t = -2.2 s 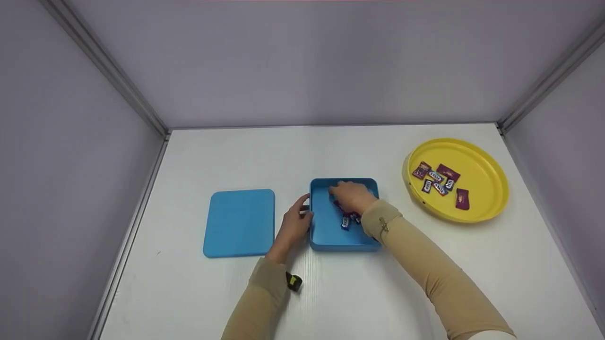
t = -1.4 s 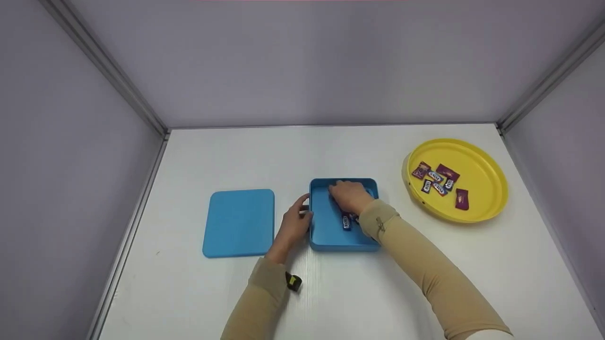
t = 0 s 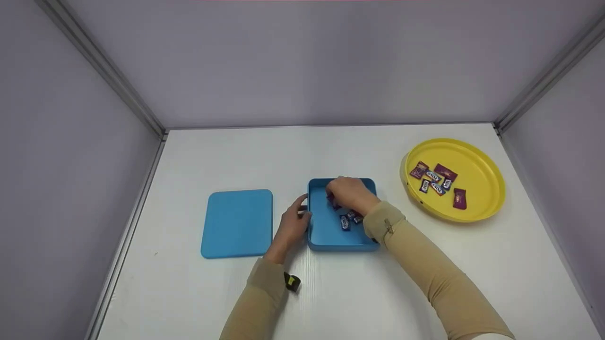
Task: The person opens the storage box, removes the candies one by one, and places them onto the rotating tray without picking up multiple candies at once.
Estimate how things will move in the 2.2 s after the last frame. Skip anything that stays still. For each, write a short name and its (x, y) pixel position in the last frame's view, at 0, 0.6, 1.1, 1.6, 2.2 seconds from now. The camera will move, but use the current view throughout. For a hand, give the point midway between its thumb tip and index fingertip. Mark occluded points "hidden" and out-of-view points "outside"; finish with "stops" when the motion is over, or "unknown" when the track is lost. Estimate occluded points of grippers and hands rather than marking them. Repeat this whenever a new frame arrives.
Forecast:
purple wrapped candy: (333, 199) (334, 197) (341, 197) (355, 194) (386, 188)
right hand: (329, 198) (330, 200) (337, 198) (350, 192) (380, 184)

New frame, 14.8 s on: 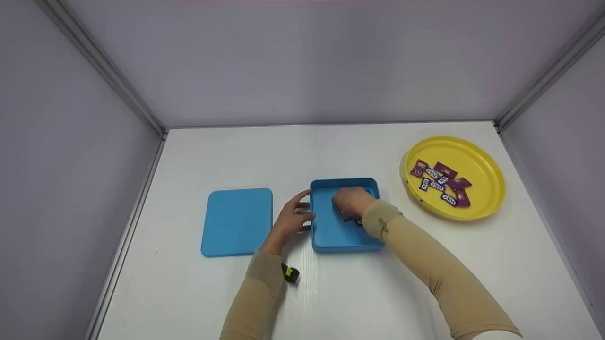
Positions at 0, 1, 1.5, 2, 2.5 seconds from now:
small blue-and-white wrapped candy: (344, 215) (337, 204) (346, 202) (361, 198) (399, 184)
right hand: (343, 214) (335, 207) (341, 206) (357, 201) (397, 182)

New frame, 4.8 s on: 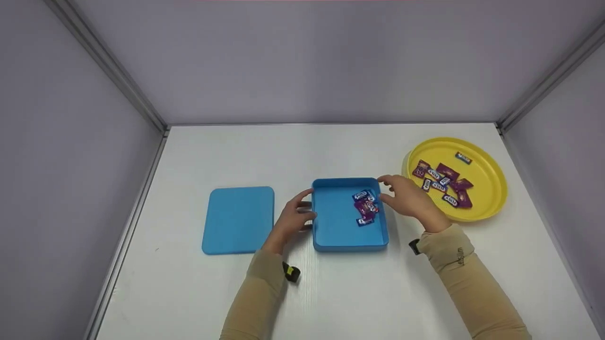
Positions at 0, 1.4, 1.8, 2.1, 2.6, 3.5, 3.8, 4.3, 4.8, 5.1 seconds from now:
purple wrapped candy: (364, 209) hidden hidden hidden hidden hidden (341, 205) (343, 204) (356, 201) (368, 198)
right hand: (376, 188) (329, 210) (337, 202) (343, 204) (341, 206) (341, 204) (340, 201) (343, 204) (356, 199) (369, 194)

